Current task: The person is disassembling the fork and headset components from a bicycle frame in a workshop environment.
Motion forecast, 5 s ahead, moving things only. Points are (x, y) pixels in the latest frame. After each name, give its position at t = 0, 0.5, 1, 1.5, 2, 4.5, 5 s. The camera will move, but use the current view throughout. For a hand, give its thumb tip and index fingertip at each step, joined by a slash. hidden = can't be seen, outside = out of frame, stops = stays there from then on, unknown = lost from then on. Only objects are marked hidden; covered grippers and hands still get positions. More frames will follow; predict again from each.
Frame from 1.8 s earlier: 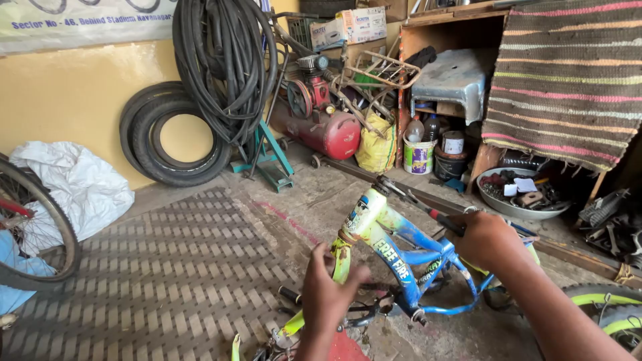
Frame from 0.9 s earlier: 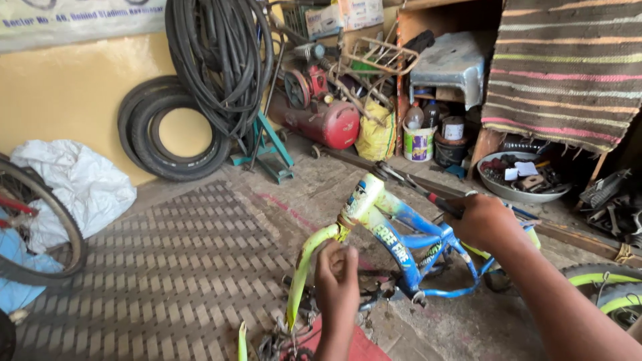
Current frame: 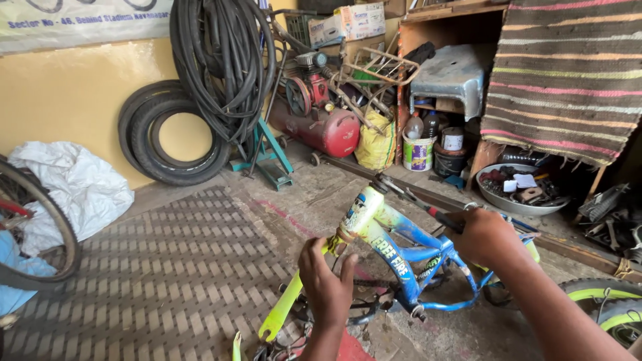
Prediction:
lime green bicycle fork: (292, 291) (341, 281) (341, 275) (308, 265) (311, 272) (309, 297) (303, 303)
red and black handled pliers: (428, 209) (431, 210) (432, 208) (428, 206) (433, 208) (404, 212) (410, 216)
left hand: (352, 253)/(320, 242) (330, 235)/(340, 241) (357, 270)/(330, 238) (338, 247)/(319, 226) (334, 251)/(339, 247) unknown
right hand: (446, 234)/(448, 221) (448, 236)/(452, 224) (449, 233)/(455, 220) (445, 232)/(450, 222) (450, 235)/(454, 223) (428, 238)/(435, 236) (428, 241)/(428, 226)

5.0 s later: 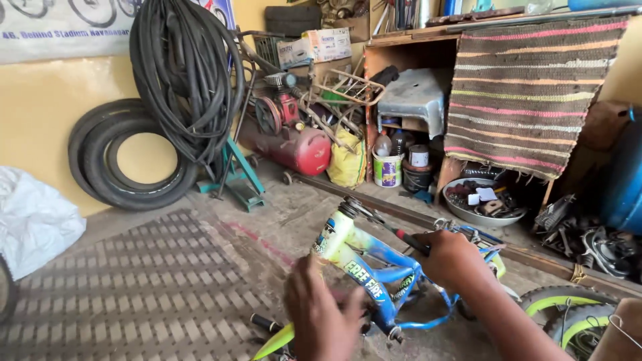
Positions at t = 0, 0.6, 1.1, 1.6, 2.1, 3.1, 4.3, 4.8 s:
blue and lime bicycle frame: (386, 277) (388, 274) (389, 276) (384, 280) (387, 287) (389, 285) (363, 285) (366, 277)
lime green bicycle fork: (291, 330) (289, 328) (311, 275) (310, 276) hidden hidden (219, 283) (235, 272)
red and black handled pliers: (396, 231) (396, 228) (396, 232) (393, 236) (395, 246) (397, 245) (413, 220) (406, 222)
dark headset nut: (349, 207) (352, 204) (350, 208) (345, 214) (346, 228) (349, 223) (349, 182) (357, 177)
left hand: (368, 293)/(325, 254) (325, 287)/(304, 257) (320, 282)/(308, 267) (323, 292)/(311, 274) (323, 296)/(316, 282) (346, 293)/(331, 278) (308, 248)/(311, 218) (332, 231)/(299, 207)
right hand: (417, 256)/(414, 240) (418, 254)/(415, 239) (419, 258)/(415, 241) (414, 261)/(412, 245) (421, 269)/(412, 251) (417, 268)/(416, 251) (408, 250)/(416, 219) (398, 251)/(407, 247)

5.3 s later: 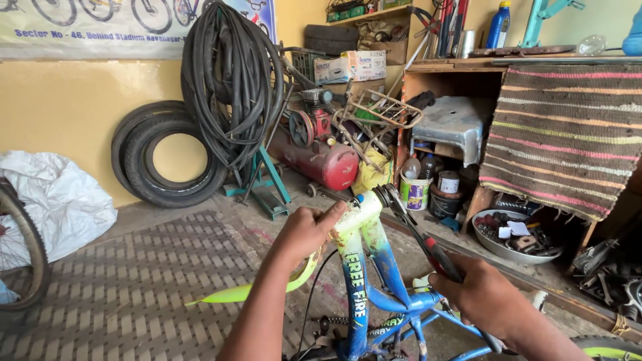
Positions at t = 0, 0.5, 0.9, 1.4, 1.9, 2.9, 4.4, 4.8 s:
blue and lime bicycle frame: (385, 294) (392, 295) (396, 302) (402, 293) (407, 297) (407, 302) stops
lime green bicycle fork: (266, 287) (267, 269) (258, 259) (279, 233) (298, 208) (285, 203) (290, 234) (304, 221)
red and black handled pliers: (431, 246) (445, 245) (458, 256) (469, 252) (481, 254) (480, 264) stops
dark headset nut: (384, 196) (403, 190) (414, 195) (433, 187) (447, 188) (444, 194) stops
left hand: (345, 206)/(326, 233) (327, 245)/(323, 215) (326, 242)/(329, 203) (336, 214)/(342, 199) (380, 236)/(368, 221) (352, 214)/(333, 208) (347, 227)/(356, 192) (383, 238)/(381, 209)
right hand: (425, 278)/(437, 285) (435, 277)/(447, 283) (447, 288)/(452, 277) (454, 282)/(459, 263) (464, 282)/(469, 279) (466, 292)/(468, 269) (468, 289)/(476, 260) (468, 290)/(473, 267)

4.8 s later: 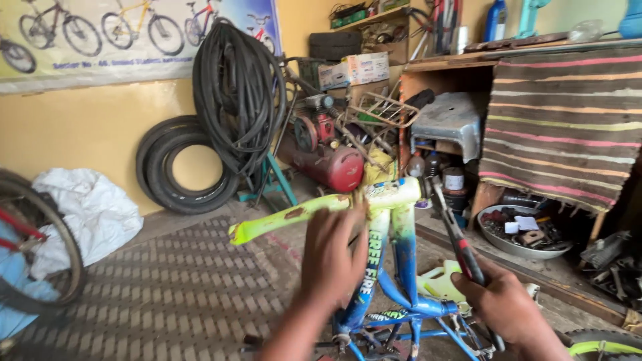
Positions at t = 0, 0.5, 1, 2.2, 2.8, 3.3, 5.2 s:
lime green bicycle fork: (294, 215) (285, 209) (279, 202) (305, 232) (289, 196) (285, 227) (294, 236)
left hand: (365, 227)/(362, 202) (336, 194)/(340, 197) (350, 214)/(322, 190) (358, 223)/(342, 193) (356, 219)/(329, 195) (344, 198)/(334, 201) (364, 219)/(351, 189)
right hand: (451, 275)/(458, 255) (452, 277)/(461, 251) (451, 278)/(461, 250) (458, 279)/(468, 252) (460, 279)/(464, 265) (456, 276)/(467, 249) (448, 325)/(449, 327)

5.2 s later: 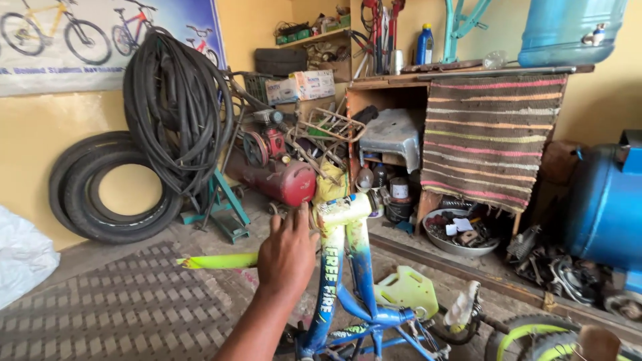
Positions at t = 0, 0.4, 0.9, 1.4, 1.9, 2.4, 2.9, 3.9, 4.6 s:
dark headset nut: (376, 202) (385, 206) (386, 206) (386, 207) (386, 207) (387, 208) (387, 209) (391, 210) (369, 219)
left hand: (318, 236)/(303, 208) (322, 240)/(308, 213) (320, 238)/(309, 212) (322, 240)/(309, 214) (321, 240)/(309, 215) (323, 241)/(311, 215) (324, 240)/(311, 214) (323, 241)/(311, 215) (321, 255)/(297, 225)
right hand: (404, 330)/(405, 331) (390, 186)/(392, 202) (388, 194)/(391, 209) (391, 187)/(392, 208) (392, 189)/(391, 199) (390, 191)/(390, 207) (391, 198)/(386, 203) (387, 213)/(384, 212) (358, 241)/(357, 228)

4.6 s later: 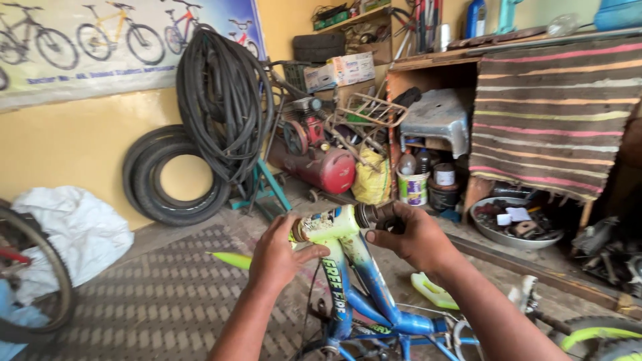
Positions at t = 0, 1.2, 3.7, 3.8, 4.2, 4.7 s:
blue and lime bicycle frame: (365, 301) (362, 301) hidden hidden (344, 284) (341, 266)
lime green bicycle fork: (246, 262) (245, 265) hidden hidden (232, 259) (233, 254)
dark headset nut: (379, 216) (372, 217) hidden hidden hidden (363, 192)
right hand: (369, 239)/(371, 224) (370, 238)/(369, 216) outside outside (430, 322)/(440, 328) (371, 186)/(371, 181)

